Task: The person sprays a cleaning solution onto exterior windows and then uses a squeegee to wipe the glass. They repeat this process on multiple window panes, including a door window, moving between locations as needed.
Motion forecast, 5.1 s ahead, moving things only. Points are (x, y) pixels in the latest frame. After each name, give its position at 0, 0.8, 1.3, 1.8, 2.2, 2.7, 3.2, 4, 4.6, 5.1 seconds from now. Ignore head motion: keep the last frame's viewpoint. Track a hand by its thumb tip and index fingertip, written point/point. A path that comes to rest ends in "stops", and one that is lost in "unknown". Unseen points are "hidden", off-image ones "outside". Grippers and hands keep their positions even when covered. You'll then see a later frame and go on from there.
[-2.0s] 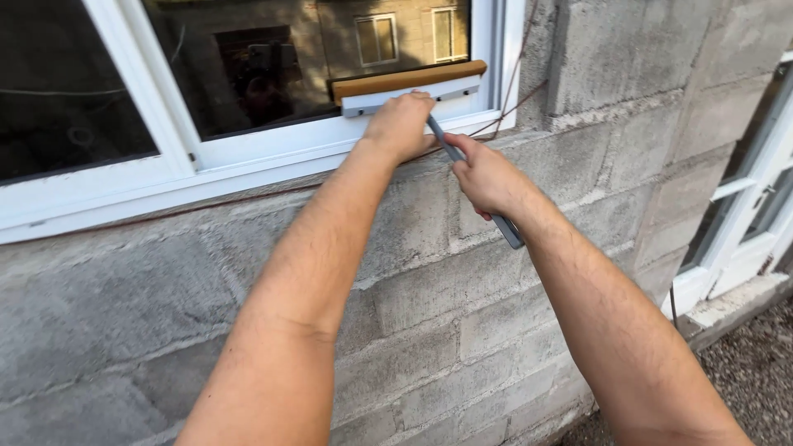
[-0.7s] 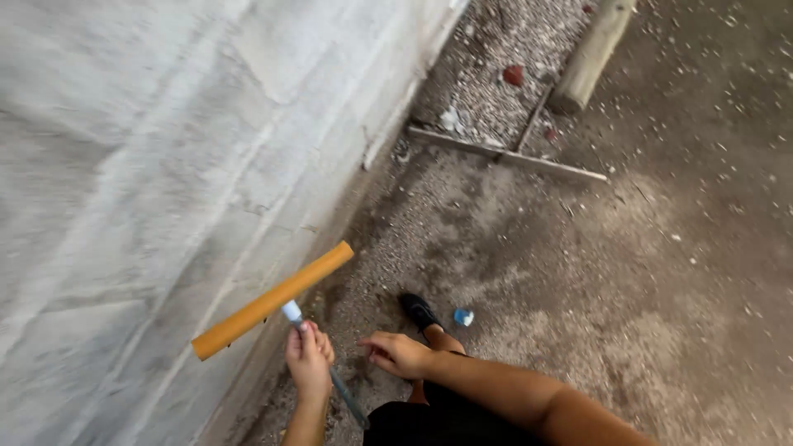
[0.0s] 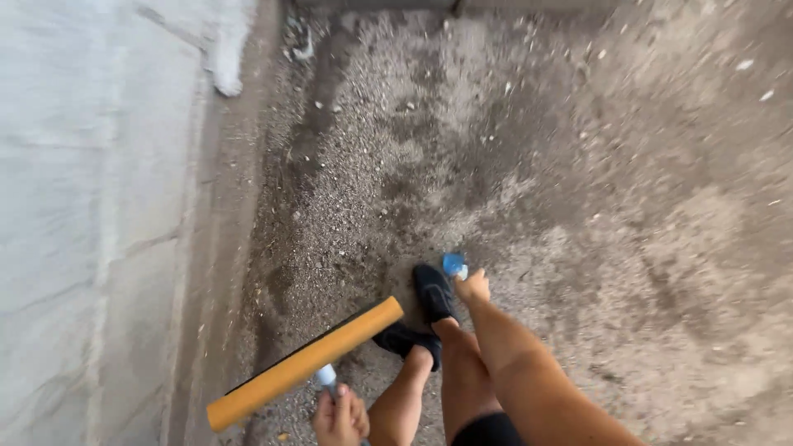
squeegee with orange sponge: (321, 370) (366, 287) (567, 110) outside hidden hidden hidden hidden hidden hidden
blue spray bottle: (455, 265) (482, 257) (751, 256) hidden hidden hidden hidden hidden hidden hidden
left hand: (342, 387)/(349, 403) (386, 308)/(390, 326) (604, 182)/(576, 191) outside unknown
right hand: (454, 274)/(481, 273) (510, 276)/(511, 275) outside unknown

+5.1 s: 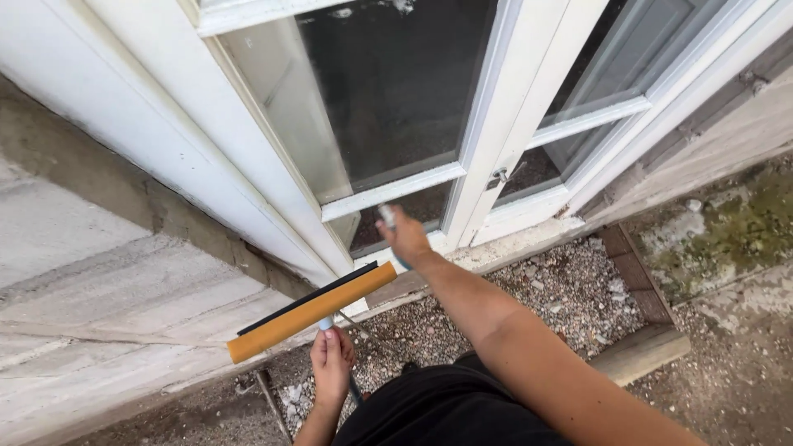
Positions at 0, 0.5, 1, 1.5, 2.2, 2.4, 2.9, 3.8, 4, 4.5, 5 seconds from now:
squeegee with orange sponge: (322, 320) (339, 294) (349, 287) (348, 291) (362, 288) (382, 276) (431, 259) (435, 241) (428, 233) (422, 205) (384, 96)
blue spray bottle: (395, 239) (423, 196) (437, 228) (449, 210) (497, 239) (500, 253) (475, 251) (462, 252) stops
left hand: (332, 330)/(344, 346) (346, 305)/(358, 321) (357, 297)/(367, 314) (355, 300)/(365, 316) (370, 295)/(380, 310) (389, 283)/(400, 296) (436, 261)/(443, 272) (440, 246)/(451, 256) (438, 237)/(447, 251) (430, 216)/(442, 208) (387, 121)/(406, 124)
right hand: (381, 223)/(385, 211) (422, 170)/(426, 168) (425, 208)/(430, 204) (452, 182)/(458, 175) (508, 215)/(507, 216) (507, 232)/(513, 233) (480, 247)/(482, 250) (469, 270)/(448, 290) (454, 282)/(446, 296) (437, 270)/(429, 273) (402, 184)/(391, 195)

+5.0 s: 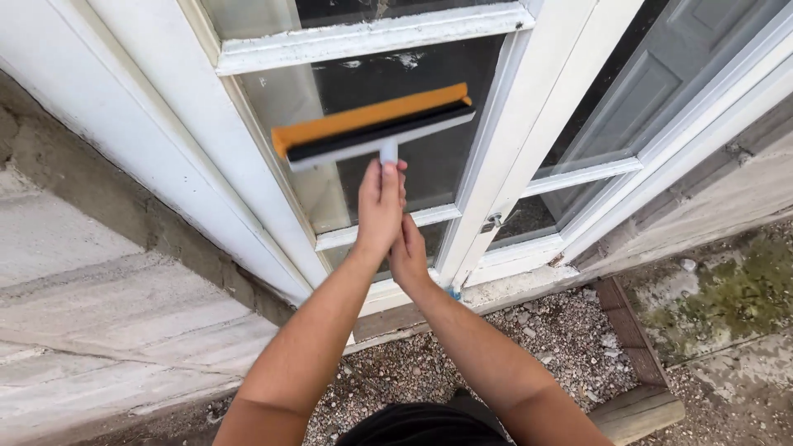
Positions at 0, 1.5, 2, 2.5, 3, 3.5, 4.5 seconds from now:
squeegee with orange sponge: (385, 139) (352, 128) (365, 175) (370, 210) (371, 227) (411, 161) (413, 130)
left hand: (385, 163)/(404, 167) (359, 147)/(374, 163) (369, 189)/(381, 204) (373, 219)/(385, 234) (377, 235)/(389, 250) (415, 177)/(427, 192) (422, 146)/(434, 162)
right hand: (396, 221)/(385, 230) (370, 214)/(360, 234) (378, 243)/(371, 262) (383, 266)/(376, 285) (389, 285)/(382, 304) (423, 233)/(413, 253) (424, 205)/(415, 227)

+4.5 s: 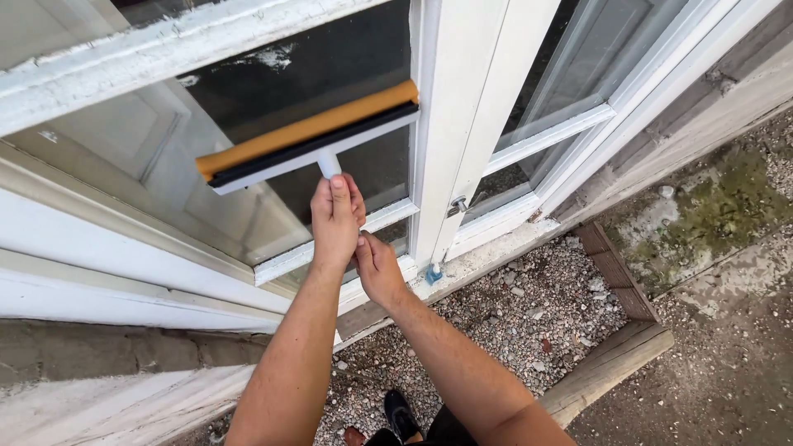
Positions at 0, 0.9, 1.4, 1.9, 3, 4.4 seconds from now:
squeegee with orange sponge: (323, 151) (355, 224) (358, 232) (375, 263) (357, 300) (351, 341)
blue spray bottle: (432, 273) (432, 273) (432, 273) (432, 273) (432, 273) (384, 276)
left hand: (336, 175)/(357, 189) (363, 237)/(377, 249) (365, 245)/(380, 258) (379, 273)/(394, 285) (363, 310)/(370, 312) (360, 353)/(366, 348)
right hand: (360, 235)/(355, 262) (381, 282)/(378, 302) (386, 296)/(381, 318) (403, 313)/(400, 341) (428, 290)/(438, 283) (376, 271)/(377, 266)

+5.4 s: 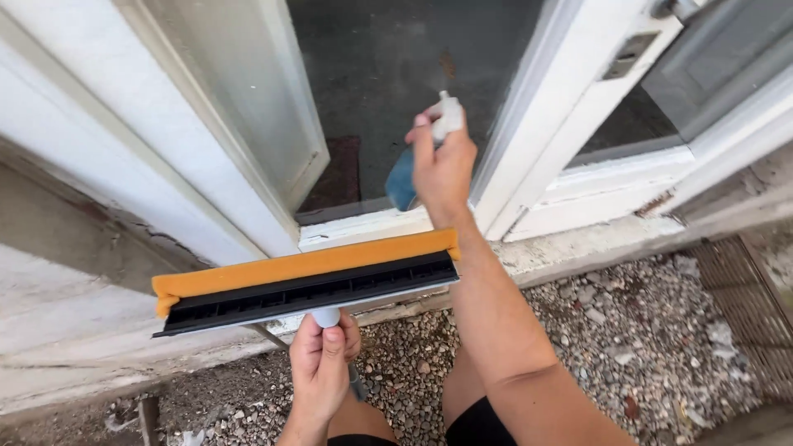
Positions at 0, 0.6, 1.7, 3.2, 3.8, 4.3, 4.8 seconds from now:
squeegee with orange sponge: (322, 302) (347, 310) (357, 344) (378, 278) (418, 220) (446, 160) (386, 119)
blue spray bottle: (413, 165) (349, 201) (332, 260) (474, 259) (474, 255) stops
left hand: (336, 331)/(352, 329) (358, 340)/(371, 343) (365, 369)/(376, 375) (383, 298)/(403, 307) (424, 247)/(443, 268) (534, 146)/(527, 173) (399, 117)/(426, 149)
right hand: (421, 119)/(420, 117) (329, 184)/(340, 167) (319, 242)/(325, 226) (480, 247)/(482, 246) (464, 322)/(430, 327) (496, 314)/(446, 373) (424, 236)/(402, 289)

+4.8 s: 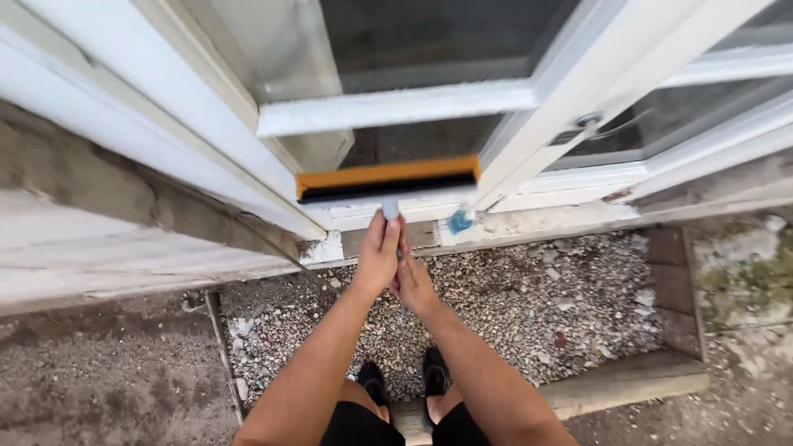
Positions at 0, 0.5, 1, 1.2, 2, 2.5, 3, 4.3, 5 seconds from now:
squeegee with orange sponge: (389, 197) (384, 145) (365, 151) (365, 159) (372, 194) (375, 206) (408, 194) (414, 177) (410, 202)
left hand: (392, 218)/(404, 230) (383, 179)/(395, 181) (370, 179)/(378, 188) (368, 184)/(381, 193) (374, 211)/(385, 218) (376, 219)/(386, 228) (409, 218)/(418, 235) (417, 196)/(426, 207) (412, 216)/(419, 228)
right hand: (403, 257)/(389, 279) (392, 206)/(379, 221) (375, 213)/(374, 226) (375, 215)/(368, 230) (380, 244)/(373, 255) (383, 253)/(377, 266) (414, 243)/(400, 259) (419, 228)/(409, 243) (414, 247)/(407, 260)

